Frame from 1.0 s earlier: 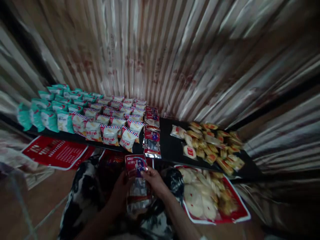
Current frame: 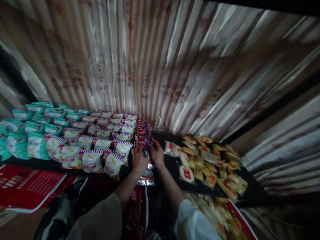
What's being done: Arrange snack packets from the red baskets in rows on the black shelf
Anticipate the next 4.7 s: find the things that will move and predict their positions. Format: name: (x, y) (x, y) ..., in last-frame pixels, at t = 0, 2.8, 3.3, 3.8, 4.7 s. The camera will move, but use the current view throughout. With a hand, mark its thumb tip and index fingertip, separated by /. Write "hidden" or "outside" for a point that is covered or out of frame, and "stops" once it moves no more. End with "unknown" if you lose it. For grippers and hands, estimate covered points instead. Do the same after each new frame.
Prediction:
red and silver snack packet: hidden hidden (115, 218) (109, 221) (149, 164)

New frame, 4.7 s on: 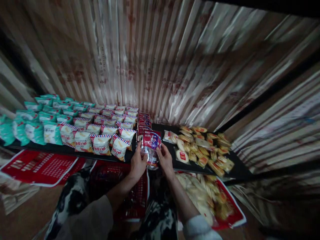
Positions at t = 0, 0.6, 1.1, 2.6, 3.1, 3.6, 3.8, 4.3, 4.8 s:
red and silver snack packet: (151, 147) (146, 147) stops
red and silver snack packet: hidden hidden hidden (127, 181) (127, 181) (125, 179) (129, 181) (155, 165) (156, 146)
left hand: (145, 154)/(141, 142) (142, 148)/(141, 141) (143, 151)/(143, 143) unknown
right hand: (157, 148)/(158, 143) (152, 145)/(155, 139) (147, 145)/(149, 140) (126, 197)/(122, 195) (126, 191)/(124, 182) unknown

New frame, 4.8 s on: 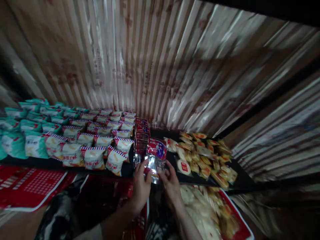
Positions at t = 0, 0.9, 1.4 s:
red and silver snack packet: (155, 159) (145, 129) (143, 128)
left hand: (148, 171)/(149, 161) (147, 135)/(149, 131) (144, 133)/(145, 130)
right hand: (159, 170)/(164, 160) (150, 129)/(149, 128) (148, 128)/(147, 129)

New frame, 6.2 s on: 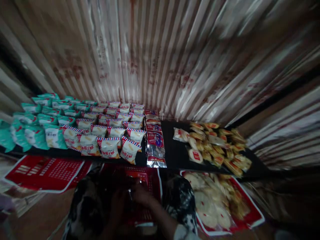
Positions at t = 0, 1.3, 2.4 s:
red and silver snack packet: (131, 190) (170, 148) (154, 121)
left hand: (126, 188)/(126, 189) (163, 162)/(160, 151) (156, 133)/(155, 128)
right hand: (127, 193)/(128, 196) (177, 147)/(173, 146) (160, 122)/(157, 122)

